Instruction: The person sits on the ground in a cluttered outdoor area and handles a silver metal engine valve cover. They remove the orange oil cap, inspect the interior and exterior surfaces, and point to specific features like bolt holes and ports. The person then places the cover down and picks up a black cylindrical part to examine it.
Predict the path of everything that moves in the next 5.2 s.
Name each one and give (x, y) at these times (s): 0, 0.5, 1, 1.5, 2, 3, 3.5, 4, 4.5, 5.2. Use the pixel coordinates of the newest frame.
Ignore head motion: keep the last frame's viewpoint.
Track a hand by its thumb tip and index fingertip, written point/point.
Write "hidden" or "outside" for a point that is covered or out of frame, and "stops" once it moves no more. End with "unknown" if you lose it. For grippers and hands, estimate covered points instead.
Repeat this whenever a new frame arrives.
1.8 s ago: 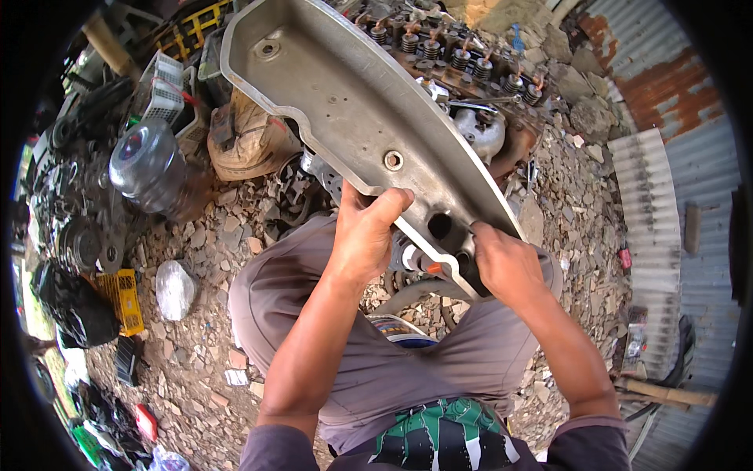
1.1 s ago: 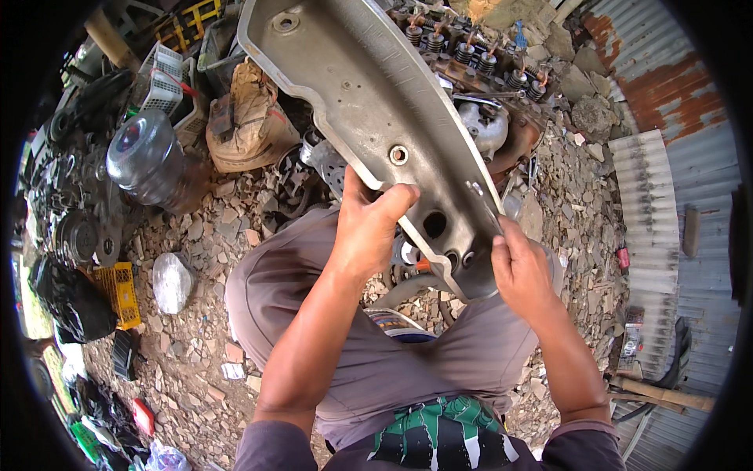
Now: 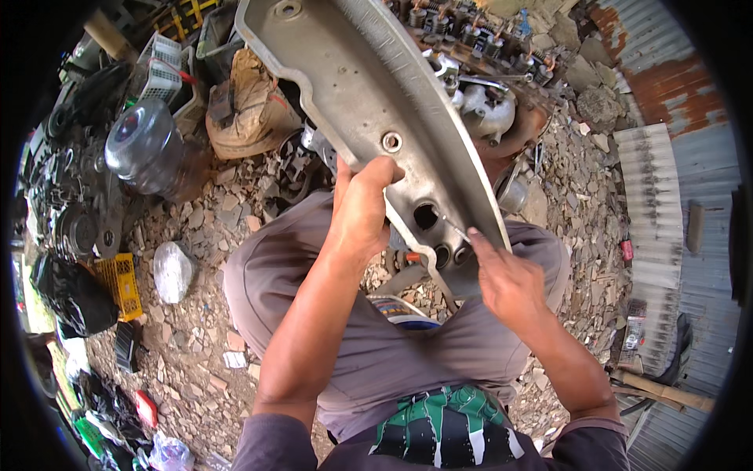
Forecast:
silver metal valve cover: (376, 120) (380, 123) (386, 124) (387, 124) (388, 124) (393, 121) (351, 115) (275, 177) (281, 172) (281, 138)
small steel wrench: (454, 226) (453, 223) (470, 214) (471, 212) (461, 237) (450, 239) (569, 213) (503, 86) (487, 91) (485, 96)
black round breather cap: hidden hidden hidden hidden hidden hidden hidden (449, 188) (453, 197) (462, 214)
left hand: (388, 162)/(407, 149) (390, 162)/(406, 146) (407, 160)/(388, 143) (399, 160)/(395, 142) (389, 153)/(404, 146) (396, 167)/(413, 151) (355, 164)/(382, 139) (286, 158)/(341, 129) (285, 152)/(331, 120) (301, 157)/(338, 142)
right hand: (485, 264)/(476, 228) (486, 264)/(472, 229) (497, 255)/(487, 219) (492, 258)/(486, 224) (492, 274)/(483, 238) (480, 280)/(472, 246) (570, 246)/(560, 221) (519, 107)/(520, 97) (497, 103)/(500, 88) (450, 183)/(431, 178)

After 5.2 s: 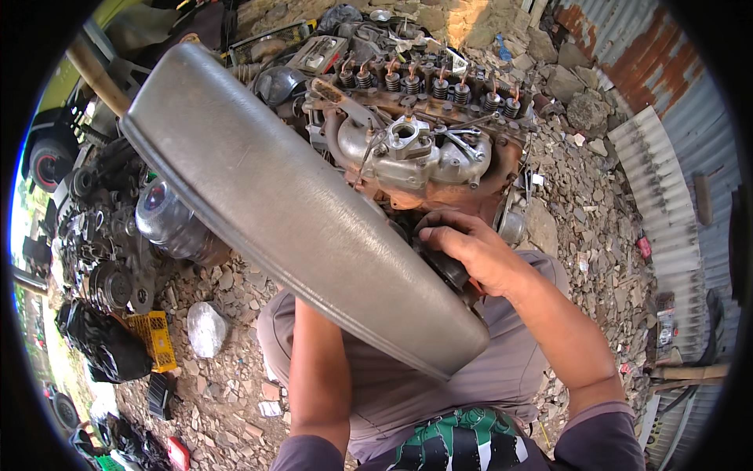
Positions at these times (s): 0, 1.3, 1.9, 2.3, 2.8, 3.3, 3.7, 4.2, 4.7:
silver metal valve cover: (294, 212) (264, 250) (279, 259) (284, 264) (275, 273) (275, 282) (283, 280) (284, 276) (272, 271)
black round breather cap: (444, 257) (514, 210) (493, 220) (490, 220) (515, 227) (515, 227) (521, 215) (496, 129) (453, 121)
left hand: (312, 227)/(341, 210) (258, 240)/(278, 218) (268, 247)/(286, 217) (267, 248)/(281, 221) (259, 249)/(273, 224) (257, 245)/(265, 227) (253, 240)/(257, 228) (253, 245)/(264, 230) (252, 250)/(266, 227)
right hand: (424, 234)/(417, 231) (546, 185)/(497, 181) (515, 203)/(487, 185) (518, 202)/(487, 183) (542, 206)/(506, 204) (544, 210)/(509, 203) (548, 201)/(512, 195) (513, 110)/(490, 119) (465, 99)/(469, 108)

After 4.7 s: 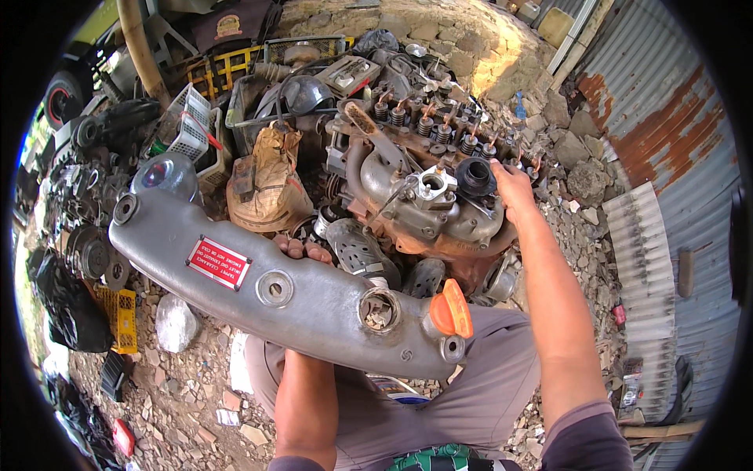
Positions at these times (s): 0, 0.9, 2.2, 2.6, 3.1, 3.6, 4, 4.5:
silver metal valve cover: (282, 294) (278, 288) (325, 258) (332, 251) (288, 241) (238, 213) (274, 224) (281, 239)
wooden-handled wire brush: (374, 133) (374, 133) (374, 133) (374, 133) (374, 133) (376, 126) (372, 107) (419, 253)
left hand: (265, 268)/(284, 247) (259, 263)/(277, 243) (265, 239)/(302, 218) (244, 237)/(275, 207) (211, 256)/(231, 217) (212, 265)/(236, 227) (231, 258)/(252, 220) (240, 268)/(260, 222)
right hand: (492, 159)/(492, 167) (468, 321)/(431, 295) (447, 304)/(428, 292) (453, 313)/(445, 286) (456, 285)/(449, 235) (395, 144)/(405, 135) (392, 133)/(405, 120) (464, 306)/(463, 267)

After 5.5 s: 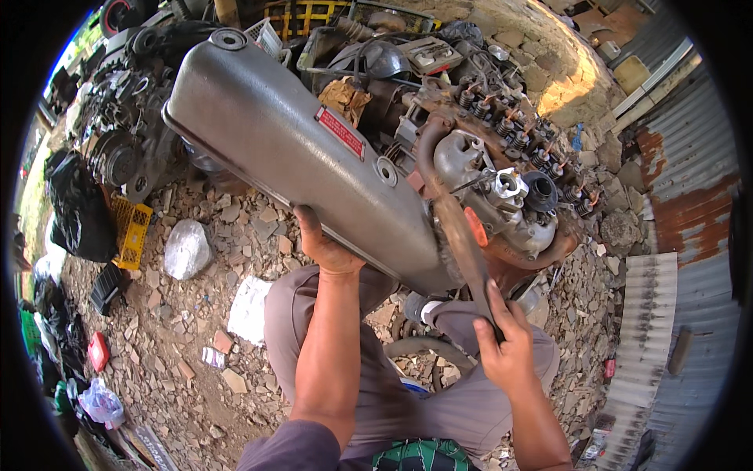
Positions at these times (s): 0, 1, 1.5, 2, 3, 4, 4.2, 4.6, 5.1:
silver metal valve cover: (312, 165) (320, 183) (327, 175) (347, 194) (432, 228) (464, 231) (465, 232) stops
wooden-handled wire brush: (466, 253) (468, 252) (466, 248) (559, 236) (593, 276) (596, 236) (599, 245) (603, 262) (591, 274)
left hand: (288, 212)/(321, 170) (274, 220)/(302, 171) (283, 218)/(312, 171) (289, 213)/(313, 168) (280, 208)/(323, 162) (307, 174)/(332, 170) (329, 175)/(329, 172) (340, 172)/(340, 172) (339, 171)/(338, 170)
right hand: (476, 313)/(486, 275) (475, 320)/(490, 279) (468, 314)/(485, 275) (515, 276)/(516, 268) (552, 291)/(544, 279) (571, 258)/(564, 254) (570, 261)/(564, 256) (578, 260)/(570, 254) (583, 324)/(599, 298)

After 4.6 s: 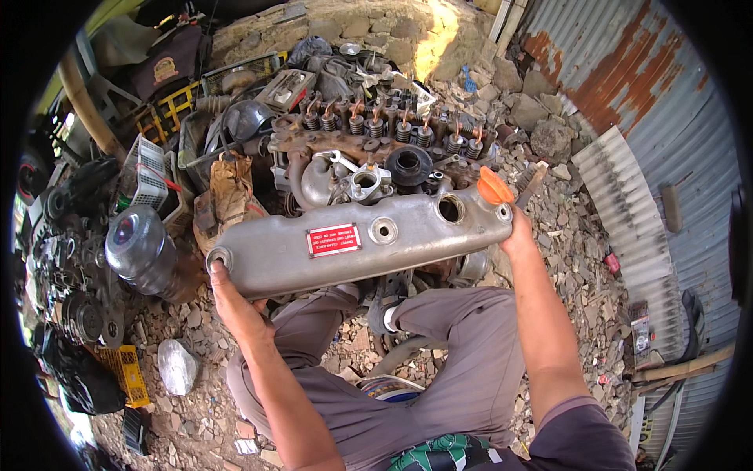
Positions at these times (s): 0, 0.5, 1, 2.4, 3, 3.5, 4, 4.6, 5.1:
silver metal valve cover: (362, 241) (355, 244) (355, 243) (352, 245) (351, 244) (352, 244) (353, 241) (348, 242) (344, 244)
wooden-handled wire brush: (531, 186) (498, 217) (472, 187) (480, 204) (476, 201) (505, 221) (453, 196) (497, 212) (512, 226)
right hand: (505, 198)/(495, 198) (520, 269)/(527, 232) (484, 235)/(490, 201) (494, 250)/(500, 212) (495, 248)/(499, 214) (524, 269)/(534, 233) (487, 243)/(491, 204) (520, 263)/(519, 218) (538, 270)/(535, 228)

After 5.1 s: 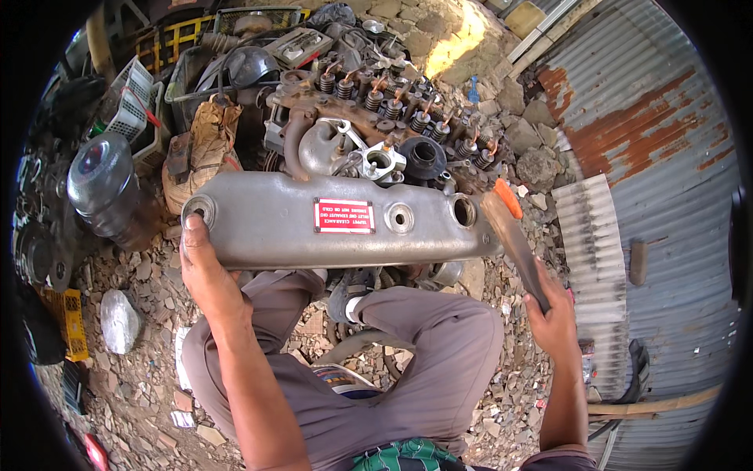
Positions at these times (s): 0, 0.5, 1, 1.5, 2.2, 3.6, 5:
wooden-handled wire brush: (514, 245) (493, 215) (483, 201) (482, 195) (487, 207) (507, 240) (487, 193)
right hand: (529, 293)/(536, 253) (516, 272)/(520, 229) (510, 258)/(512, 217) (508, 256)/(512, 215) (510, 262)/(515, 224) (529, 280)/(533, 250) (500, 247)/(507, 214)

